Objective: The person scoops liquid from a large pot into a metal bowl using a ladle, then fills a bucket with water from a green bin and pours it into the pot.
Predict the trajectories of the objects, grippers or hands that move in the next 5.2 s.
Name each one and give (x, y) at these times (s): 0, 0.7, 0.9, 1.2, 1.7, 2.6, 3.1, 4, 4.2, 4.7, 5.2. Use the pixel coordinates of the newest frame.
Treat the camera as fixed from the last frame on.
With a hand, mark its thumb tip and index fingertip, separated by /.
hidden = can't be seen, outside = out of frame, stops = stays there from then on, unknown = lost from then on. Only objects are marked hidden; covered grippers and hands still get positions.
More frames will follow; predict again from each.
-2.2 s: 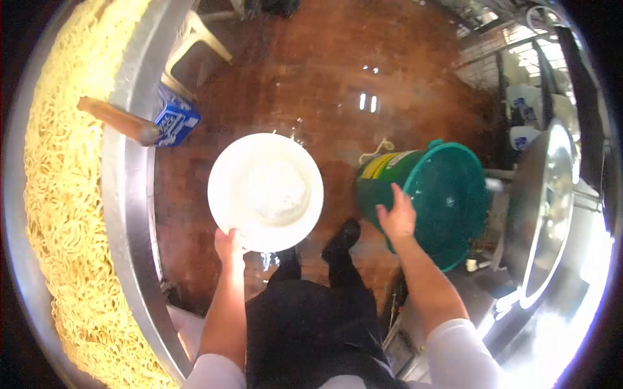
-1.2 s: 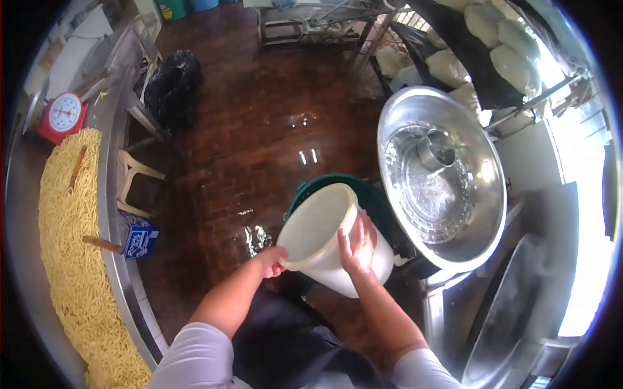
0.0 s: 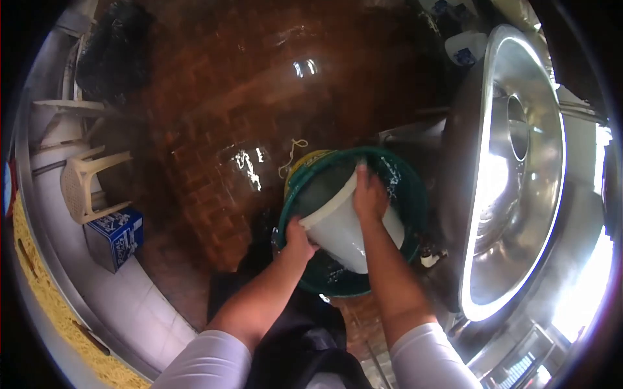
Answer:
white plastic bucket: (349, 219) (337, 209) (346, 221) (355, 229) (364, 291) outside outside outside outside outside outside
left hand: (298, 212)/(312, 211) (313, 241)/(301, 230) (311, 237)/(298, 225) (316, 217)/(310, 207) (313, 281)/(313, 269) outside (491, 388)/outside (486, 373)/(483, 380) (482, 378)/(480, 385) outside outside
right hand: (361, 168)/(369, 173) (384, 203)/(383, 204) (387, 230)/(392, 226) (386, 251)/(387, 245) (388, 318)/(388, 309) outside outside outside outside unknown

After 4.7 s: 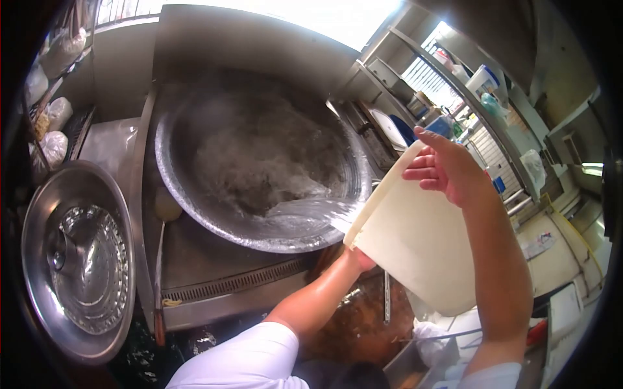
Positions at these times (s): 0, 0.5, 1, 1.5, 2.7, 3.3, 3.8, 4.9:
white plastic bucket: (421, 231) (371, 354) outside outside (136, 363) (137, 363) (141, 345) outside
left hand: (373, 215)/(387, 210) (285, 337)/(300, 341) outside outside (135, 372)/(137, 374) (157, 375)/(151, 369) (135, 361)/(135, 360) outside
right hand: (418, 127)/(417, 150) (444, 363)/(423, 358) outside outside (116, 360)/(121, 358) (131, 353)/(136, 351) (157, 345)/(161, 341) outside/(149, 383)

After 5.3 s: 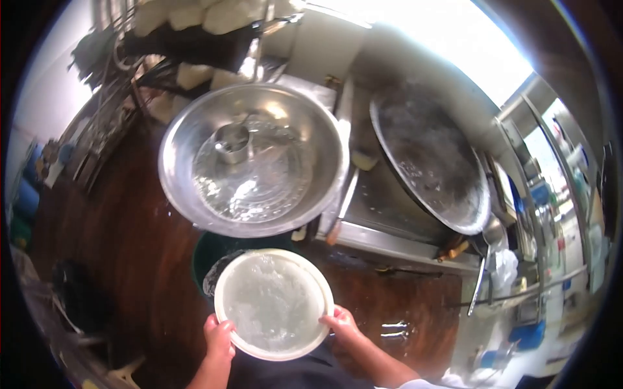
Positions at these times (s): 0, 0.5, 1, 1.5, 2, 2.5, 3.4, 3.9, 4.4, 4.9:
white plastic bucket: (274, 304) (417, 309) (502, 247) (503, 210) (518, 212) (534, 233) (370, 329) (229, 331) (226, 281) (232, 272)
left hand: (232, 322)/(228, 313) (378, 309)/(377, 300) (470, 217)/(472, 218) (474, 196)/(485, 199) (487, 212)/(494, 214) (498, 221)/(508, 223) (297, 351)/(309, 338) (208, 343)/(223, 338) (199, 387)/(211, 383) (222, 379)/(231, 381)
right hand: (320, 318)/(317, 311) (445, 330)/(442, 327) (539, 247)/(531, 249) (524, 182)/(519, 190) (518, 158)/(517, 168) (550, 191)/(544, 198) (391, 366)/(385, 356) (247, 331)/(258, 330) (232, 267)/(238, 268) (214, 267)/(221, 268)

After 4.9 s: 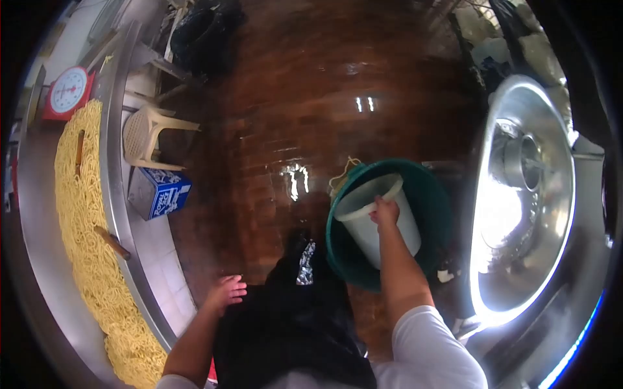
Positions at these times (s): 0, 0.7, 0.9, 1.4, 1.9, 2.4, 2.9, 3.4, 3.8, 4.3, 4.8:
white plastic bucket: (379, 220) (370, 211) (371, 213) (383, 234) (377, 343) outside outside outside outside hidden hidden
left hand: (237, 275)/(240, 277) (243, 295)/(244, 295) (249, 294)/(248, 293) (286, 265)/(283, 265) (317, 263)/(321, 248) (347, 352)/(352, 342) outside outside outside outside outside
right hand: (375, 195)/(376, 201) (359, 193)/(362, 198) (363, 202)/(365, 205) (397, 260)/(397, 256) (407, 349)/(410, 343) outside outside unknown

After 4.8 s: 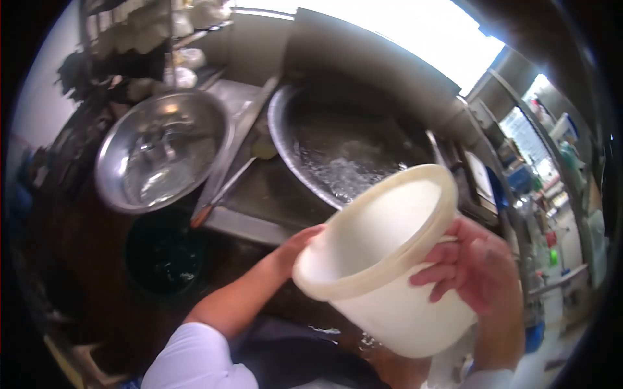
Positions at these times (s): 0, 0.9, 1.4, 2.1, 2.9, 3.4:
white plastic bucket: (387, 259) (166, 385) (174, 385) (176, 386) hidden hidden
left hand: (315, 227)/(337, 232) (186, 388)/(190, 386) outside (161, 347)/(166, 348) (176, 324)/(180, 327) (220, 347)/(219, 348)
right hand: (473, 240)/(433, 226) (258, 346)/(264, 341) (253, 332)/(257, 333) (243, 334)/(253, 335) (435, 272)/(447, 275) (440, 260)/(444, 261)

